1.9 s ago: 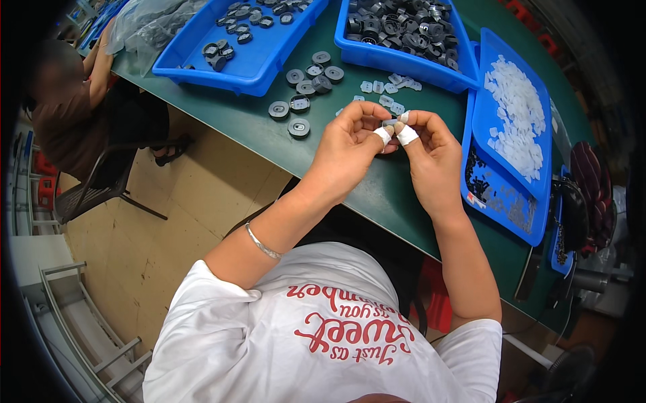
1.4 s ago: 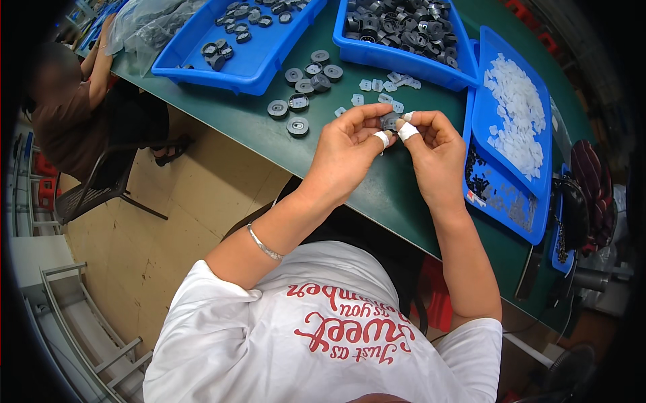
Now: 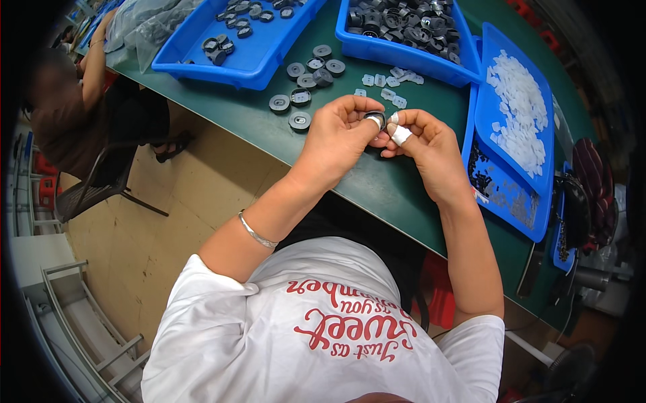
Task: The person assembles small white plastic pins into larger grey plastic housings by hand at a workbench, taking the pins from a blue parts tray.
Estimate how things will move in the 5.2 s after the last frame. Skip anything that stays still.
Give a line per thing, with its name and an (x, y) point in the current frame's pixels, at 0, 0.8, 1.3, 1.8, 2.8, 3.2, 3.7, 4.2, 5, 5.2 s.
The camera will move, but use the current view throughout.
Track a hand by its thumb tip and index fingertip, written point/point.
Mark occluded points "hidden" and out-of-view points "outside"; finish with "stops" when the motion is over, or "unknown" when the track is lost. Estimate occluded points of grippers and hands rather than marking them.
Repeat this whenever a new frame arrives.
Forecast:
round grey plastic housing: (374, 121) (381, 129) (373, 130) (379, 139) (323, 124) stops
small whitish plastic insert: hidden hidden hidden hidden (372, 109) (376, 116) (387, 118) (394, 111) (396, 108) (396, 104)
left hand: (379, 120)/(382, 108) (379, 120)/(385, 111) (384, 143)/(385, 123) (377, 149)/(383, 128) (365, 26)/(370, 14) (367, 21)/(375, 18) (360, 19)/(369, 16) (356, 15)/(375, 14) (374, 15)/(381, 6) (376, 5)/outside
right hand: (393, 129)/(388, 123) (387, 130)/(386, 127) (391, 133)/(391, 112) (391, 130)/(386, 118) (389, 124)/(388, 112) (386, 128)/(384, 109) (388, 130)/(390, 116) (393, 117)/(395, 107) (395, 112)/(398, 103) (400, 111)/(401, 100)

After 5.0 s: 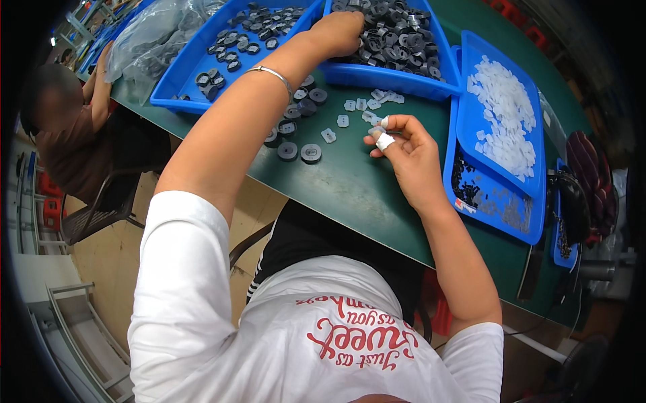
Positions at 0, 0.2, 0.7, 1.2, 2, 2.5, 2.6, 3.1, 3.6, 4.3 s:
round grey plastic housing: hidden hidden (372, 129) (375, 138) (370, 143) (368, 144) (369, 143) (373, 144) (375, 152) (368, 158)
left hand: (354, 38)/(361, 28) (354, 28)/(361, 15) (376, 144)/(372, 117) (376, 153)/(370, 128) (364, 141)/(366, 132) (364, 142)/(364, 130) (364, 142)/(364, 130) (364, 143)/(372, 131) (367, 141)/(380, 143) (366, 169)/(369, 147)
right hand: (376, 135)/(379, 126) (381, 133)/(382, 122) (397, 130)/(395, 124) (386, 142)/(386, 139) (382, 148)/(378, 137) (382, 146)/(376, 138) (381, 146)/(376, 138) (389, 136)/(379, 133) (379, 156)/(379, 149) (379, 149)/(375, 138)

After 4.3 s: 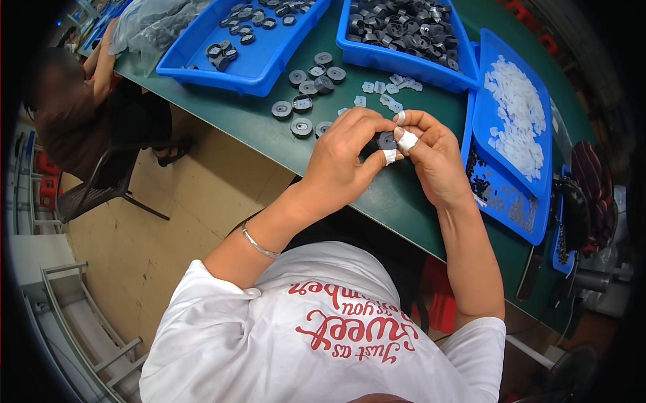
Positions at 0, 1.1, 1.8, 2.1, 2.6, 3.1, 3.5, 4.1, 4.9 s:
round grey plastic housing: (324, 129) (324, 129) (324, 129) (324, 129) (342, 155) hidden hidden hidden hidden
round grey plastic housing: (387, 141) (371, 144) (362, 149) (362, 149) (362, 149) (362, 131) hidden hidden hidden
small bunch of assembled grey housings: (296, 113) (314, 124) (320, 135) (327, 141) (340, 149) (353, 135) (312, 84) (290, 42) hidden
left hand: (383, 153)/(388, 130) (335, 147)/(315, 100) (336, 169)/(332, 103) (347, 179)/(353, 120) (359, 168)/(365, 138) (355, 143)/(361, 124) (307, 52)/(328, 58) (275, 14)/(303, 7) (334, 87)/(335, 64)
right hand: (398, 132)/(393, 122) (381, 144)/(383, 134) stops

